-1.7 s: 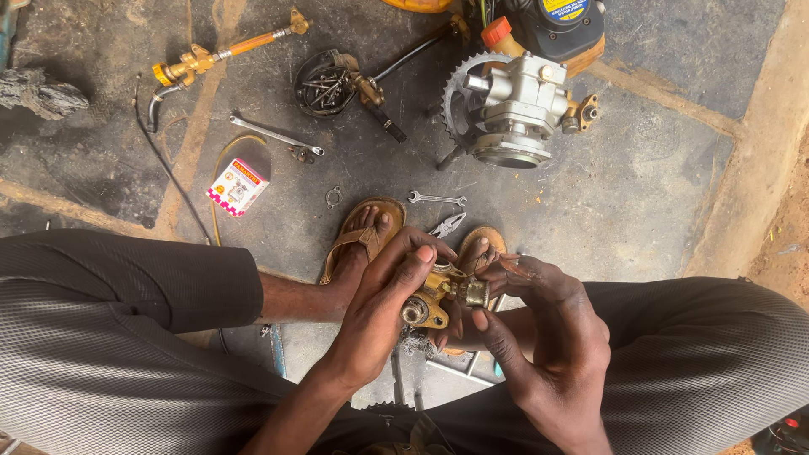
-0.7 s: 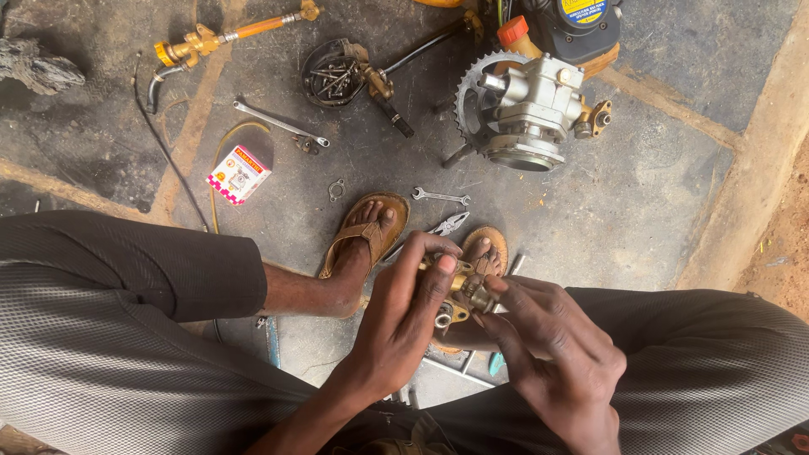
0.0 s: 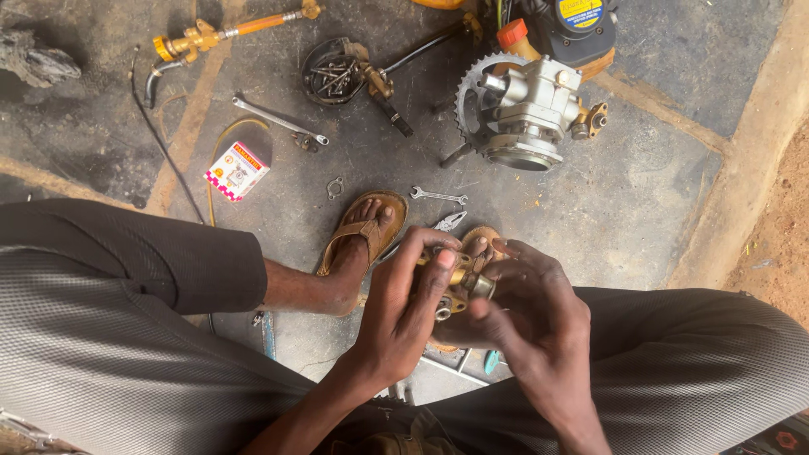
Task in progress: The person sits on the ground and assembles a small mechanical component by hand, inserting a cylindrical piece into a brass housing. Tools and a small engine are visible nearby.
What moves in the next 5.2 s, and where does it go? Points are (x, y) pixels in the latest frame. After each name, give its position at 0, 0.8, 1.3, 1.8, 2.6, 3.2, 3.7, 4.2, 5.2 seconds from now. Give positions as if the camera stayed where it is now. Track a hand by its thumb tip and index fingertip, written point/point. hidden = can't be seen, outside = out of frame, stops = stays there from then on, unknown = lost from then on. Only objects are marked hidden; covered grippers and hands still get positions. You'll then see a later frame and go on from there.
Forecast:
brass pump housing: (460, 283) (454, 283) (463, 292) (451, 307) (506, 392) (506, 408) (512, 415) (482, 392) (474, 401)
short silver cylindrical ring insert: hidden hidden hidden (456, 284) hidden hidden hidden hidden (440, 391)
left hand: (445, 258)/(454, 254) (446, 262)/(456, 249) (454, 266)/(460, 257) (480, 313)/(471, 278) (481, 423)/(472, 369) (481, 423)/(485, 397) (464, 410)/(473, 378) (458, 401)/(460, 363) (452, 393)/(448, 355)
right hand: (476, 303)/(502, 244) (493, 310)/(559, 242) (502, 288)/(522, 239) (516, 304)/(531, 256) (586, 389)/(585, 340) (560, 418)/(558, 364) (562, 410)/(539, 376) (552, 403)/(566, 336) (509, 454)/(569, 406)

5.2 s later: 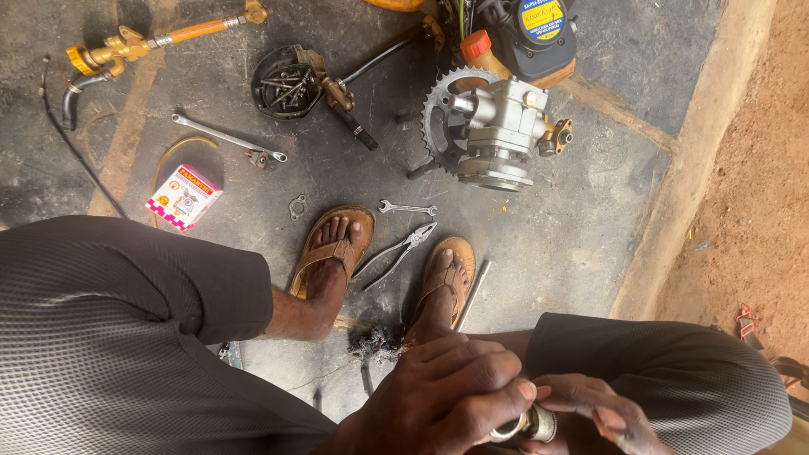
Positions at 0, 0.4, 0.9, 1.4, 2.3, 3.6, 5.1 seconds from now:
brass pump housing: (518, 423) (532, 422) (528, 418) (522, 409) (513, 421) (486, 354) hidden
short silver cylindrical ring insert: (507, 427) hidden hidden hidden (520, 427) (493, 368) hidden
left hand: (518, 428)/(509, 392) (524, 422)/(517, 405) (532, 428)/(531, 407) (526, 429)/(518, 395) (536, 439)/(541, 391) (481, 353)/(497, 319) unknown
right hand: outside/(598, 415) (548, 412)/(557, 388) (576, 421)/(573, 382) (543, 405)/(561, 346) (542, 397)/(606, 364) (493, 363)/(498, 349) (515, 391)/(493, 350)

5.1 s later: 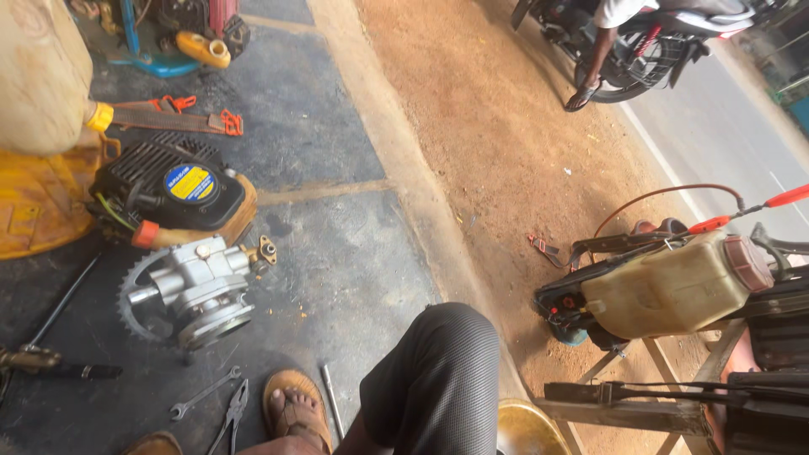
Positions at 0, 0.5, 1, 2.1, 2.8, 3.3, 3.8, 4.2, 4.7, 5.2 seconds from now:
short silver cylindrical ring insert: hidden (311, 450) outside outside outside outside outside outside outside outside
right hand: outside outside/(318, 449) outside/(309, 433) outside/(286, 438) outside/(288, 428) outside/(278, 433) outside/(273, 427) outside/(280, 422) outside/(271, 430) outside/(274, 414)

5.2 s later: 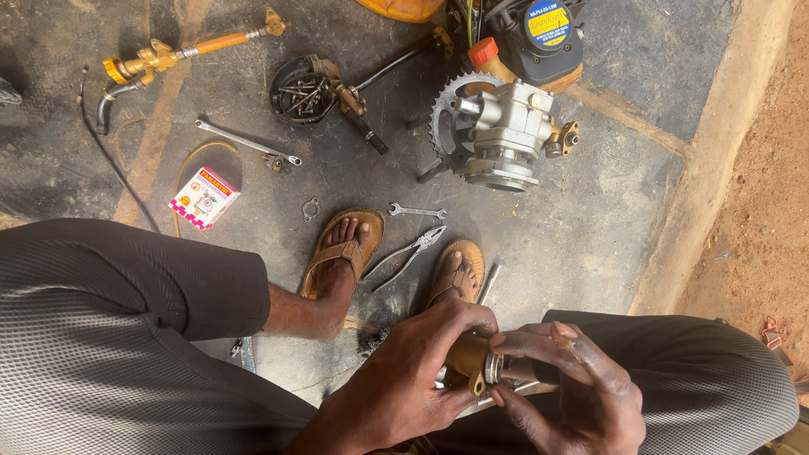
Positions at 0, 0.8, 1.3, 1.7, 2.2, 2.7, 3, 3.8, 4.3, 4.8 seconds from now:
brass pump housing: (470, 359) (473, 363) (497, 381) (476, 351) (484, 354) (484, 357) (487, 356) (499, 371) (492, 362) (480, 349)
short silver cylindrical ring insert: (493, 368) (496, 372) (500, 379) (478, 339) (489, 344) (488, 348) (491, 349) (511, 371) (501, 362) (487, 345)
left hand: (501, 397)/(493, 332) (508, 406)/(484, 351) (499, 427)/(507, 375) (470, 351)/(473, 322) (486, 361)/(486, 336) (485, 380)/(481, 346) (495, 374)/(491, 341) (503, 387)/(505, 354) (490, 369)/(497, 341) (488, 363)/(484, 327)
right hand: (495, 394)/(562, 323) (495, 396)/(567, 302) (514, 409)/(596, 290) (495, 387)/(620, 371) (532, 381)/(596, 354) (532, 373)/(574, 319) (535, 371)/(559, 313) (529, 372)/(548, 262) (511, 359)/(546, 254) (531, 355)/(552, 262)

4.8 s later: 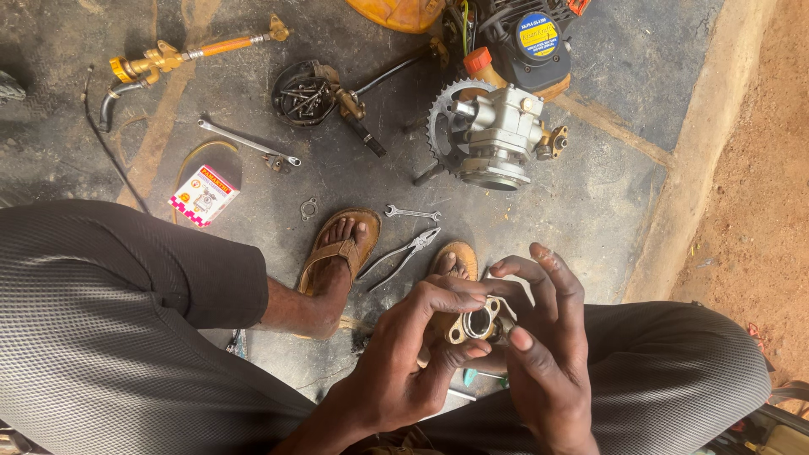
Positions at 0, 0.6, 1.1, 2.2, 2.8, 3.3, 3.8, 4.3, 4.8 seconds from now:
brass pump housing: (471, 325) (452, 316) (447, 316) (448, 324) (435, 301) (454, 310) (438, 307) (456, 333) (449, 315)
short silver cylindrical ring insert: (478, 321) (472, 313) (470, 314) (476, 321) (454, 293) (470, 309) (449, 303) (480, 335) (468, 315)
left hand: (479, 338)/(475, 305) (471, 335)/(462, 291) (464, 335)/(457, 291) (471, 343)/(465, 300) (462, 316)/(442, 281) (461, 324)/(459, 289) (437, 317)/(431, 288) (451, 347)/(460, 314) (451, 336)/(449, 302)
right hand: (520, 331)/(539, 247) (473, 403)/(485, 299) (451, 388)/(479, 306) (449, 380)/(490, 301) (469, 401)/(506, 335) (654, 368)/(505, 311) (628, 385)/(504, 331) (535, 421)/(495, 336) (536, 418)/(488, 317)

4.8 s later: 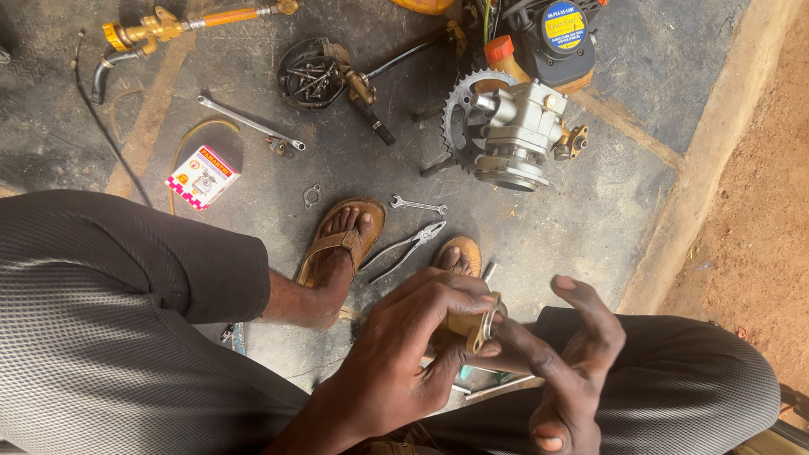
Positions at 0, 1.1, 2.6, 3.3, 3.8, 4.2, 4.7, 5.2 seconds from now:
brass pump housing: (469, 324) (467, 280) (479, 325) (488, 333) (488, 333) (480, 327) (443, 307) (416, 301)
short silver cylindrical ring insert: (488, 324) (477, 286) (508, 323) (502, 333) (501, 333) (493, 322) (454, 302) (426, 292)
left hand: (469, 345)/(473, 311) (462, 298)/(464, 285) (488, 340)/(499, 302) (494, 352)/(518, 310) (509, 364)/(512, 309) (505, 348)/(499, 301) (476, 314)/(465, 289) (448, 303)/(429, 282)
right hand: (559, 436)/(504, 324) (524, 356)/(477, 292) (543, 381)/(505, 323) (527, 369)/(506, 323) (546, 377)/(500, 326) (577, 372)/(516, 320) (537, 302)/(522, 289) (368, 330)/(368, 317)

